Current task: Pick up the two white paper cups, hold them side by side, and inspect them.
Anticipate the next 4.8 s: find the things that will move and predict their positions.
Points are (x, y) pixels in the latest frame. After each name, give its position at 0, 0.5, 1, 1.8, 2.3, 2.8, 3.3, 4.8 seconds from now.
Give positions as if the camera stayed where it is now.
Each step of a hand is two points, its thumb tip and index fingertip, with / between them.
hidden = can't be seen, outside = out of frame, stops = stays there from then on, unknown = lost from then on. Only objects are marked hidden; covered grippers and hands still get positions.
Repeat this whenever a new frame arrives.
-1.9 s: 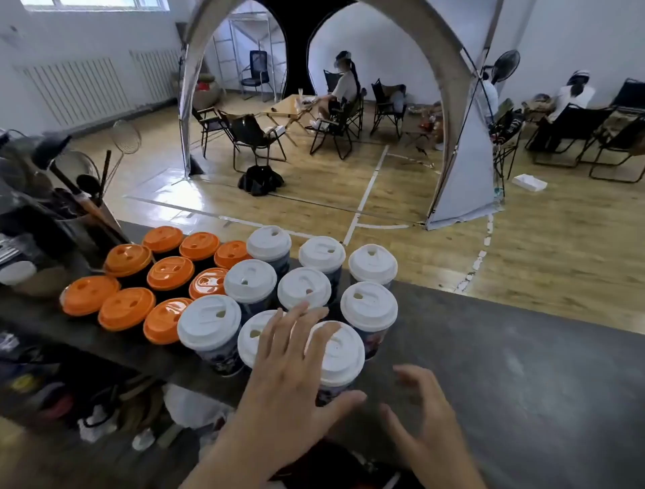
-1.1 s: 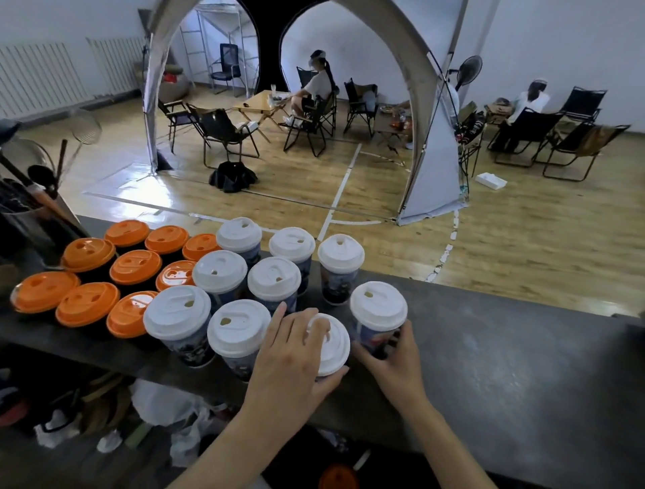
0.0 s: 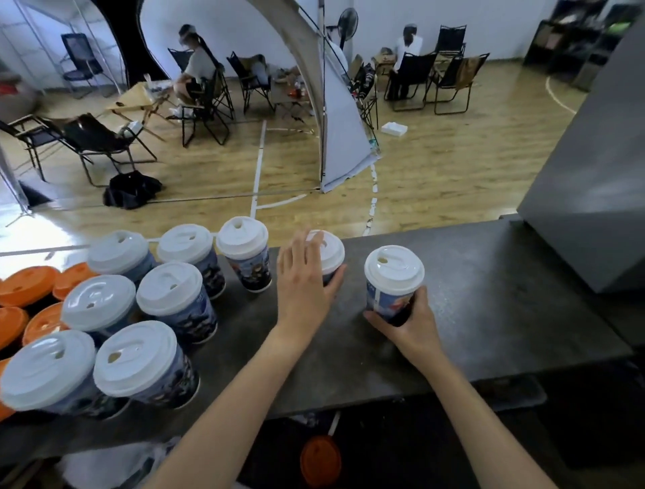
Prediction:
printed paper cup with white lid: (392, 283) (399, 266) (439, 33) hidden hidden hidden hidden hidden
left hand: (341, 265)/(318, 237) (400, 259)/(379, 215) outside unknown
right hand: (369, 317)/(399, 284) (373, 301)/(396, 272) (402, 109)/(394, 95) outside unknown

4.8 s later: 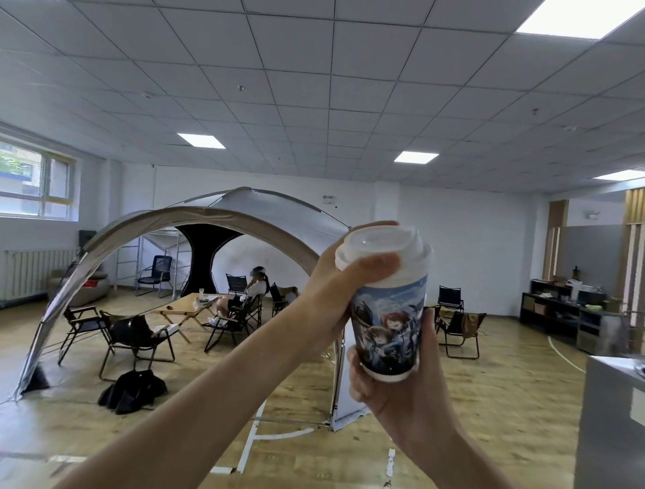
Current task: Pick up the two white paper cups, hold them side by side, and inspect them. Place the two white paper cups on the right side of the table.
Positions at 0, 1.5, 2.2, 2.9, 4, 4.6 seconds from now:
printed paper cup with white lid: (387, 305) (378, 300) (386, 338) outside outside outside
left hand: (408, 276)/(400, 242) (372, 242)/(378, 254) (386, 281)/(383, 288) outside/(373, 487) outside outside
right hand: (419, 305)/(350, 336) (414, 313)/(353, 342) (413, 345)/(361, 363) outside outside outside

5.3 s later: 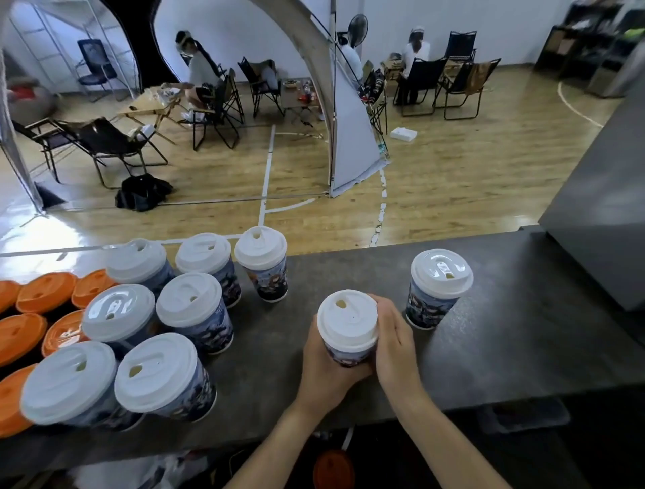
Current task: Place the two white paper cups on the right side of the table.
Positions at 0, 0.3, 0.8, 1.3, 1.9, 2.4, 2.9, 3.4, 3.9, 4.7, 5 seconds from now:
printed paper cup with white lid: (349, 328) (351, 332) (347, 332) (336, 325) (330, 317) (330, 318) (320, 329) (321, 337) (331, 327) (327, 319) (325, 321)
left hand: (371, 358)/(337, 310) (373, 365)/(351, 314) (380, 361)/(342, 310) (366, 363)/(347, 309) (353, 352)/(335, 303) (367, 351)/(326, 302) (360, 351)/(329, 306) (362, 350)/(318, 310) (360, 355)/(334, 304) (358, 347)/(334, 297) (363, 351)/(330, 307)
right hand: (377, 302)/(357, 298) (368, 290)/(345, 287) (381, 297)/(357, 294) (367, 287)/(349, 284) (369, 282)/(362, 272) (364, 284)/(350, 277) (357, 282)/(349, 274) (368, 286)/(360, 278) (358, 283)/(345, 278) (348, 278)/(333, 283) (352, 280)/(334, 285)

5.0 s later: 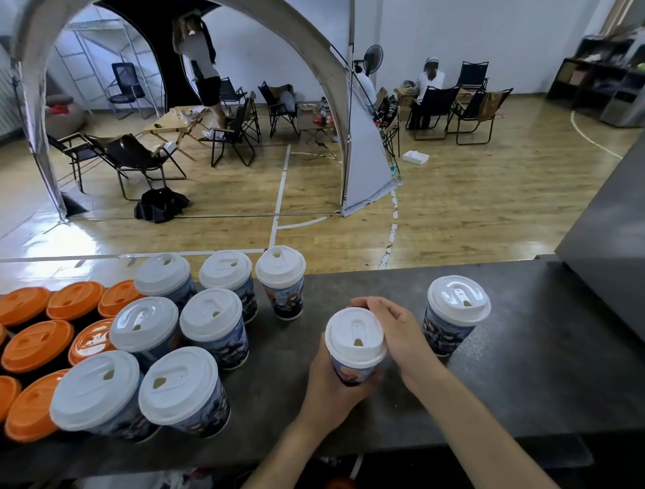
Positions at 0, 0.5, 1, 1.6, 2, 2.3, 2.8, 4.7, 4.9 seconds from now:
printed paper cup with white lid: (453, 314) (453, 314) (453, 314) (453, 314) (453, 314) (453, 314) (453, 314) (481, 230) (484, 276)
printed paper cup with white lid: (355, 345) (384, 278) (422, 90) (442, 54) (436, 60) (452, 39) (466, 62) (358, 214) (357, 263)
left hand: (378, 376)/(346, 328) (413, 325)/(374, 276) (437, 75)/(453, 99) outside/(472, 76) (536, 6)/(452, 82) (526, 61)/(416, 46) (457, 74)/(426, 81) (366, 226)/(378, 238) (381, 299)/(327, 265)
right hand: (369, 303)/(352, 307) (387, 228)/(381, 230) outside/(443, 25) outside/(398, 0) outside/(401, 9) outside/(392, 9) outside/(418, 24) (492, 226)/(434, 229) (472, 295)/(474, 285)

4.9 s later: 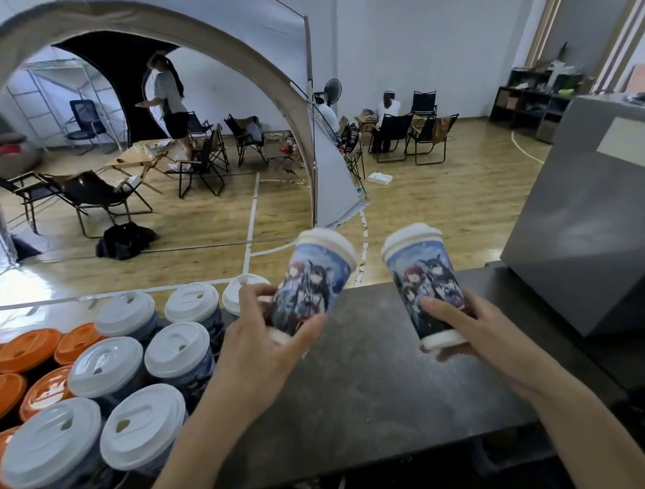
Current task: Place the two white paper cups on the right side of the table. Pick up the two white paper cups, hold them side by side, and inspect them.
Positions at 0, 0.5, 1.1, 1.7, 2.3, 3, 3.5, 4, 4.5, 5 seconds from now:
printed paper cup with white lid: (425, 286) (431, 341) (507, 329) (540, 291) (537, 297) stops
printed paper cup with white lid: (310, 285) (351, 337) (450, 316) (500, 260) stops
printed paper cup with white lid: (243, 297) (243, 297) (243, 297) (243, 297) (243, 297) (243, 297) (250, 306) (330, 328) (395, 348) (399, 345)
printed paper cup with white lid: (146, 432) (146, 432) (146, 432) (146, 432) (146, 432) (146, 432) (156, 427) (267, 379) (300, 323) (296, 330)
left hand: (331, 316)/(284, 289) (363, 350)/(327, 321) (468, 347)/(442, 335) (506, 289)/(496, 262) (492, 302)/(476, 267) (297, 385)/(294, 366) (196, 442)/(140, 405) (290, 386)/(260, 348) (326, 337)/(291, 297) (421, 349)/(391, 302)
right hand: (413, 305)/(420, 295) (428, 361)/(453, 338) (494, 346)/(493, 335) (513, 310)/(539, 293) (516, 326)/(552, 308) (310, 359)/(316, 331) (233, 334)/(262, 298) (312, 358)/(332, 319) (371, 387)/(387, 347) (367, 380)/(390, 331)

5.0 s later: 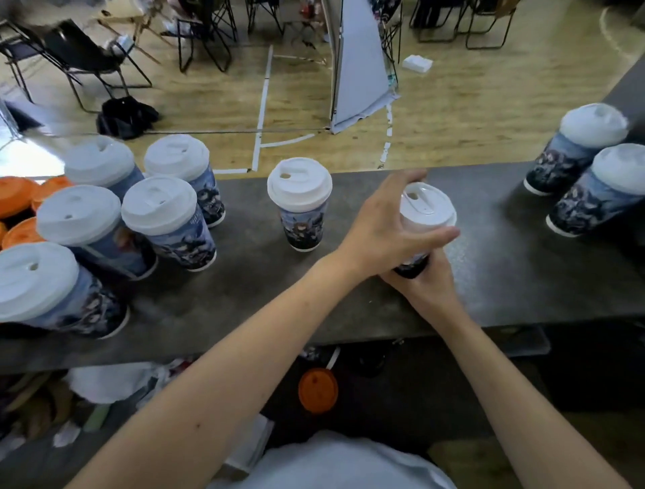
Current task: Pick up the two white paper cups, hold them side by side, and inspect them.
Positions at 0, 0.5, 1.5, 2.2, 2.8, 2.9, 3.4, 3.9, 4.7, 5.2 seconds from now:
printed paper cup with white lid: (422, 227) (425, 230) (418, 235) (420, 233) (413, 230) (417, 234) (417, 233) (420, 233) (413, 236) (413, 236)
left hand: (450, 231)/(422, 176) (451, 241)/(423, 195) (415, 192)/(441, 198) (403, 200)/(435, 202) (387, 198)/(415, 193) (404, 194)/(432, 195) (397, 196)/(422, 196) (399, 198)/(427, 198) (405, 198)/(438, 200) (416, 196)/(445, 203)
right hand: (377, 263)/(412, 214) (380, 261)/(408, 221) (379, 272)/(419, 224) (373, 266)/(411, 222) (375, 267)/(415, 219) (374, 271)/(406, 225) (375, 270)/(410, 221) (374, 269)/(411, 222) (372, 267)/(402, 222) (375, 269)/(400, 225)

